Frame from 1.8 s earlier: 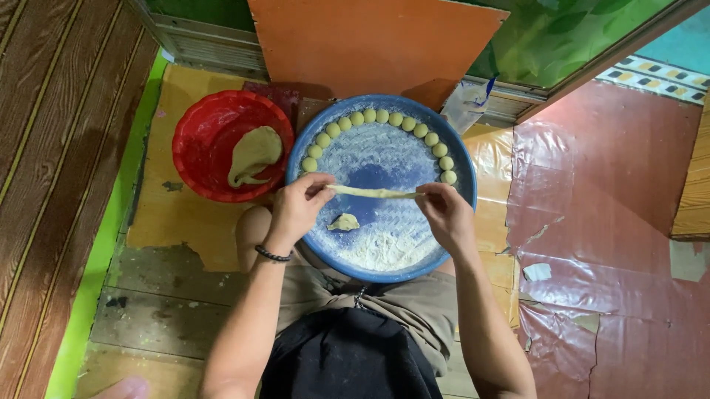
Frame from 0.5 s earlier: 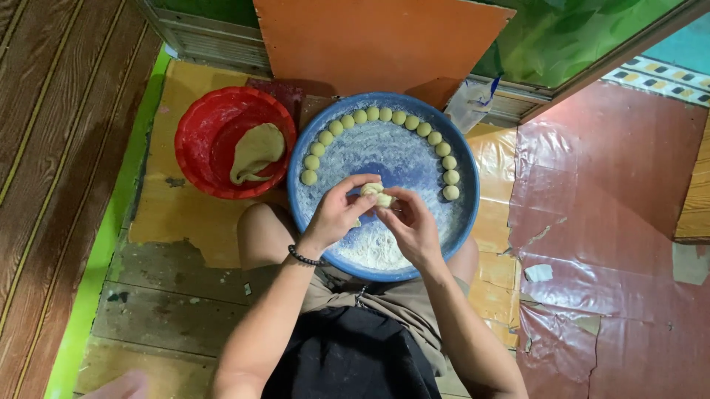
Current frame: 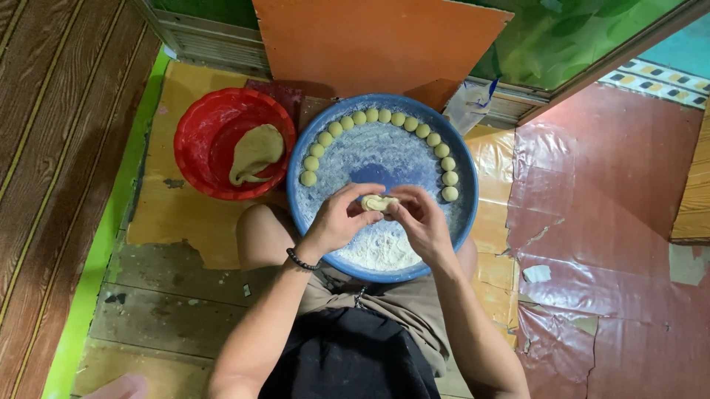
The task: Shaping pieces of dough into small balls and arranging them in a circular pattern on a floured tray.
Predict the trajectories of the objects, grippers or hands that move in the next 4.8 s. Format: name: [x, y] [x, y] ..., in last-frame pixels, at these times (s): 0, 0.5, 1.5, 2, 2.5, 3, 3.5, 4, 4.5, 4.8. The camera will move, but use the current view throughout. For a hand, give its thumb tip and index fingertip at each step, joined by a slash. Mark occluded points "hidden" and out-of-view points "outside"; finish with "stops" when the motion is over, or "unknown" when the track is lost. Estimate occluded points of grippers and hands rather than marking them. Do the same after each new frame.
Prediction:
left hand: [383, 214]/[382, 190] [373, 208]/[370, 197] [342, 191]/[341, 178] [351, 189]/[352, 174] [375, 203]/[383, 177] [384, 216]/[387, 192] [367, 193]/[371, 179] [378, 207]/[377, 192] [375, 211]/[378, 198] [371, 211]/[370, 196]
right hand: [391, 202]/[391, 188] [391, 207]/[394, 194] [416, 200]/[418, 190] [410, 201]/[410, 189] [395, 202]/[390, 180] [397, 200]/[392, 192] [381, 216]/[383, 186] [384, 208]/[386, 190] [392, 207]/[392, 196] [402, 202]/[404, 190]

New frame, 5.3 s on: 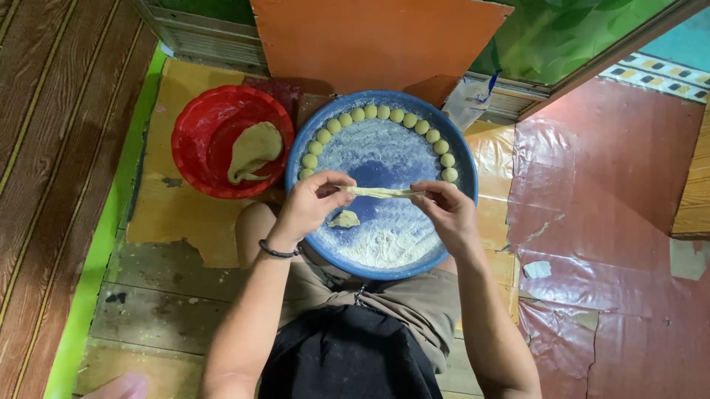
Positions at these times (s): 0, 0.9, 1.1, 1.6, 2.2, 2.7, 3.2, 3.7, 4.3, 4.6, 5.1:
pale dough portion: [382, 193] [379, 197] [385, 196] [385, 190] [383, 198] [377, 202] [382, 195] [382, 203] [386, 196] [382, 203] [364, 204]
left hand: [354, 198]/[352, 180] [373, 204]/[381, 183] [366, 201]/[377, 172] [377, 188]/[377, 169] [384, 203]/[382, 193] [383, 207]/[381, 196] [360, 198]/[364, 185] [345, 199]/[348, 186] [370, 211]/[384, 179] [387, 216]/[384, 203] [369, 187]/[373, 183]
right hand: [413, 196]/[413, 185] [377, 205]/[379, 186] [388, 197]/[386, 181] [382, 210]/[393, 181] [390, 200]/[394, 187] [394, 207]/[394, 193] [412, 200]/[415, 178] [424, 203]/[423, 189] [380, 202]/[384, 181] [390, 204]/[388, 188] [360, 227]/[376, 185]

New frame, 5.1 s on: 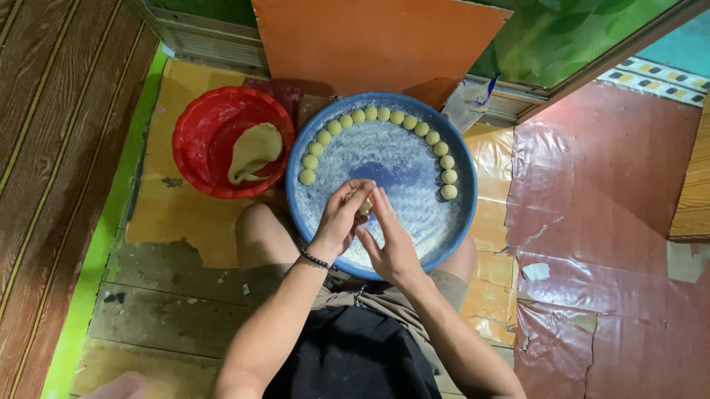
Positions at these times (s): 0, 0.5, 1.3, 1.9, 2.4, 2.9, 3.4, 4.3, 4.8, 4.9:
pale dough portion: [364, 205] [323, 195] [337, 190] hidden hidden hidden hidden hidden hidden hidden
left hand: [368, 188]/[372, 184] [316, 169]/[321, 168] [313, 161]/[337, 165] [339, 174]/[376, 174] [343, 180]/[375, 171] [353, 183]/[376, 172] [357, 185]/[385, 183] [357, 187]/[377, 186] [363, 203]/[380, 197] [355, 193]/[385, 179]
right hand: [359, 228]/[375, 186] [391, 240]/[383, 210] [352, 246]/[343, 237] [356, 215]/[367, 166] [366, 198]/[385, 155] [354, 220]/[363, 181] [343, 233]/[352, 191] [340, 237]/[346, 193] [369, 204]/[376, 168] [340, 239]/[345, 192]

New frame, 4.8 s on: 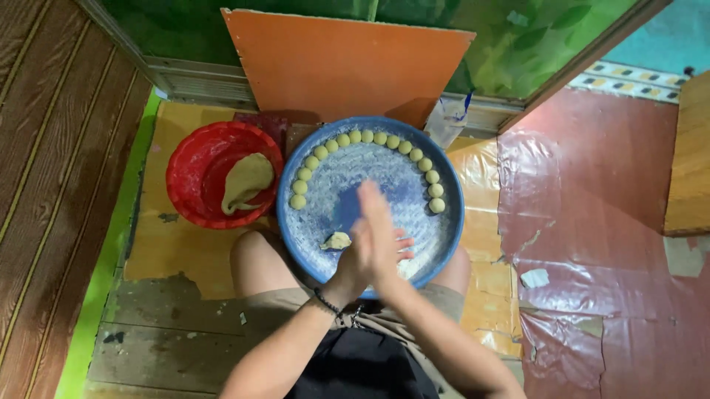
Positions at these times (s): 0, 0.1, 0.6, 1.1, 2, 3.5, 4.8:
left hand: [352, 222]/[369, 214] [343, 213]/[371, 197] [340, 212]/[370, 199] [350, 231]/[372, 205] [347, 201]/[367, 190] [348, 205]/[368, 198] [358, 216]/[382, 209]
right hand: [355, 223]/[359, 188] [328, 259]/[331, 214] [355, 228]/[359, 192] [343, 230]/[350, 195] [340, 229]/[348, 191] [351, 224]/[355, 190] [339, 247]/[340, 208]

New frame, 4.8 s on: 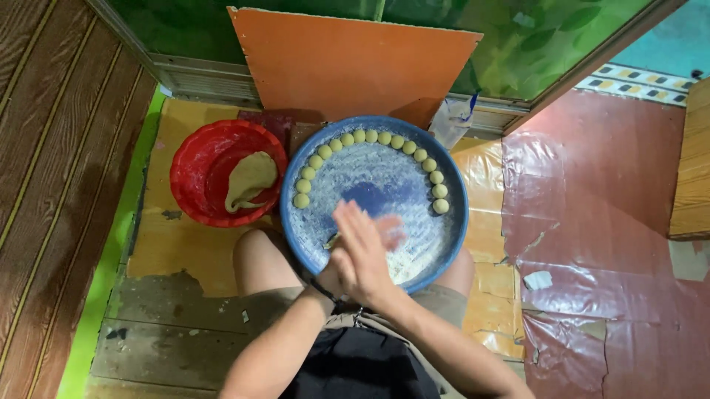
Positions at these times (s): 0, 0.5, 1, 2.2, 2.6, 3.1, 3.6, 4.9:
left hand: [358, 213]/[382, 205] [341, 203]/[366, 191] [337, 204]/[365, 193] [350, 206]/[366, 197] [345, 204]/[364, 238] [370, 214]/[392, 212] [344, 205]/[373, 198] [381, 233]/[378, 198]
right hand: [340, 243]/[341, 204] [354, 227]/[359, 188] [337, 235]/[343, 195] [343, 228]/[348, 191] [344, 233]/[349, 194] [351, 223]/[358, 188] [338, 239]/[343, 201] [380, 215]/[371, 208]

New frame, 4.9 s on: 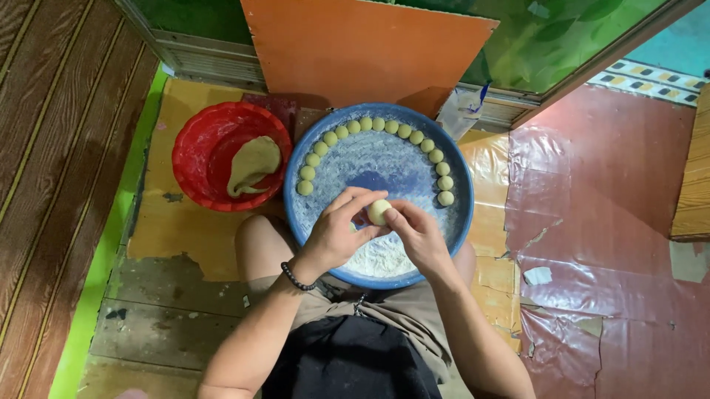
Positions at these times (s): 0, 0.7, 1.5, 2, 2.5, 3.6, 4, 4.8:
pale dough portion: [379, 212] [403, 236] [372, 258] hidden hidden [310, 317] [302, 332] hidden
small irregular dough scrap: [342, 227] [342, 227] [342, 227] [342, 227] [345, 227] [272, 227] stops
clear and blue plastic flour bag: [461, 111] [461, 111] [461, 111] [461, 111] [461, 111] [450, 155] [440, 171] [295, 328]
left hand: [387, 228]/[385, 193] [357, 223]/[356, 229] [366, 236]/[370, 242] [319, 208]/[326, 217] [334, 234]/[334, 224] [326, 308]/[326, 296] [316, 324]/[317, 313] [384, 286]/[401, 305]
right hand: [387, 210]/[377, 202] [399, 240]/[395, 228] [369, 262]/[370, 242] [356, 274]/[354, 258] [357, 246]/[353, 234] [460, 173]/[459, 164] [467, 172]/[472, 176] [348, 243]/[356, 232]

